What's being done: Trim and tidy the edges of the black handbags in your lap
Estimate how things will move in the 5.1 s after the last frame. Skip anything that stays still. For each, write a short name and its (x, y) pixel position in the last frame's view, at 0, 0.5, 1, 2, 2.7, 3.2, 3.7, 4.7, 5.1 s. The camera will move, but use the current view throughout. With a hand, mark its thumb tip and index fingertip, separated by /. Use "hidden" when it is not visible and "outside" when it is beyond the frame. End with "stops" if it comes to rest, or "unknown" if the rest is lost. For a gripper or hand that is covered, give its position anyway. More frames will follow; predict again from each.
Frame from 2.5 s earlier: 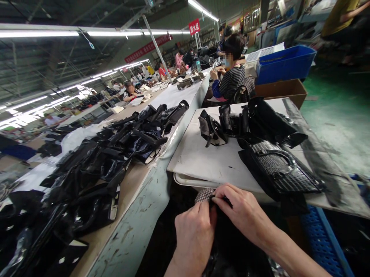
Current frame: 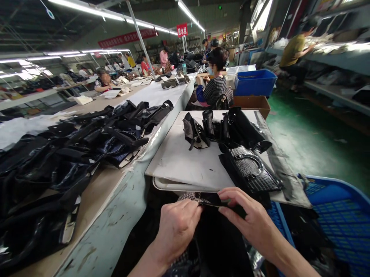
black glossy handbag: (219, 245) (214, 249) (214, 251) (214, 254) (213, 252) (215, 252) (217, 253) (221, 244) (221, 243)
left hand: (200, 205)/(199, 217) (202, 206)/(202, 218) (203, 206)/(203, 216) (203, 208)/(203, 218) (203, 207)/(209, 202) (206, 209)/(208, 210) (210, 208)/(213, 208) (207, 201)/(208, 204) (209, 202)/(216, 203)
right hand: (222, 208)/(219, 201) (218, 210)/(220, 210) (219, 208)/(218, 212) (219, 210)/(218, 214) (219, 208)/(213, 211) (220, 208)/(216, 214) (221, 206)/(219, 211) (222, 210)/(220, 205) (221, 207)/(216, 205)

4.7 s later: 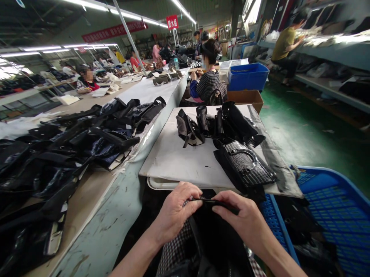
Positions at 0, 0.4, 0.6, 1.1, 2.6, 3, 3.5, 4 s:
left hand: (199, 200)/(201, 203) (202, 201)/(210, 202) (202, 200)/(208, 202) (210, 207)/(211, 199) (204, 202)/(203, 193) (188, 205)/(191, 207) (189, 201)/(190, 210) (182, 187)/(189, 191)
right hand: (215, 208)/(214, 203) (215, 205)/(209, 204) (213, 205)/(210, 205) (214, 200)/(211, 200) (215, 200)/(211, 209) (213, 208)/(205, 210) (216, 206)/(208, 211) (214, 205)/(209, 208)

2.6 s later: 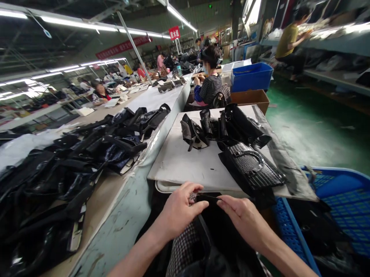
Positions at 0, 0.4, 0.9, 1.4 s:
black glossy handbag: (220, 243) (212, 246) (217, 248) (216, 247)
left hand: (207, 203)/(206, 195) (191, 205)/(195, 208) (193, 202)/(194, 210) (185, 189)/(192, 192)
right hand: (218, 201)/(215, 211) (216, 208)/(209, 211) stops

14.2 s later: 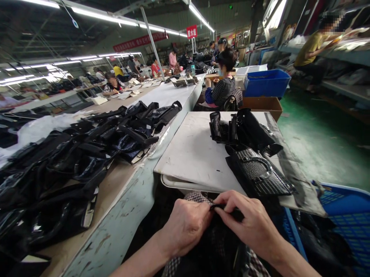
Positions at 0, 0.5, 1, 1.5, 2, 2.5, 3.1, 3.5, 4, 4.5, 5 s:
black glossy handbag: (217, 246) (216, 250) (211, 247) (229, 258) (232, 261) (233, 261) (230, 259) (242, 274) (240, 273) outside (228, 244)
left hand: (211, 211)/(207, 222) (217, 216)/(218, 210) (204, 197)/(207, 202) (210, 214)/(216, 201) (234, 204)/(233, 208) (236, 203)/(237, 209) (233, 202)/(232, 210) (235, 200)/(234, 209) (232, 199)/(230, 207) (233, 205)/(231, 214) (230, 205)/(228, 211)
right hand: (221, 209)/(227, 217) (219, 204)/(228, 204) (230, 233)/(238, 192) (247, 252)/(232, 209) (241, 241)/(233, 203) (243, 239)/(236, 213) (248, 234)/(236, 214) (245, 259)/(246, 258) (262, 252)/(248, 237) (258, 257)/(243, 236) (239, 216)/(232, 200)

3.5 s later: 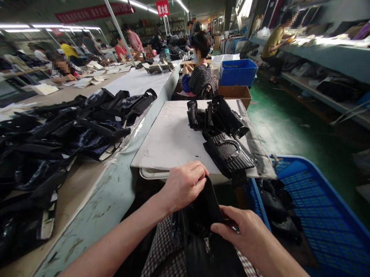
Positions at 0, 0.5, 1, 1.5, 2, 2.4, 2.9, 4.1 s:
black glossy handbag: (208, 237) (206, 237) (203, 246) (196, 217) (195, 215) (194, 217) (197, 214) (196, 209)
left hand: (203, 178)/(202, 186) (201, 178)/(199, 185) (202, 183)/(199, 191) (199, 183)/(196, 189) (197, 180)/(198, 187) (196, 182)/(191, 185) (190, 191)/(187, 181) (191, 183)/(191, 183)
right hand: (212, 225)/(214, 224) (225, 216)/(215, 207) (222, 220)/(212, 208) (208, 192)/(202, 179) (210, 194)/(202, 179) (209, 198)/(200, 182) (204, 181)/(199, 175) (200, 179)/(195, 178)

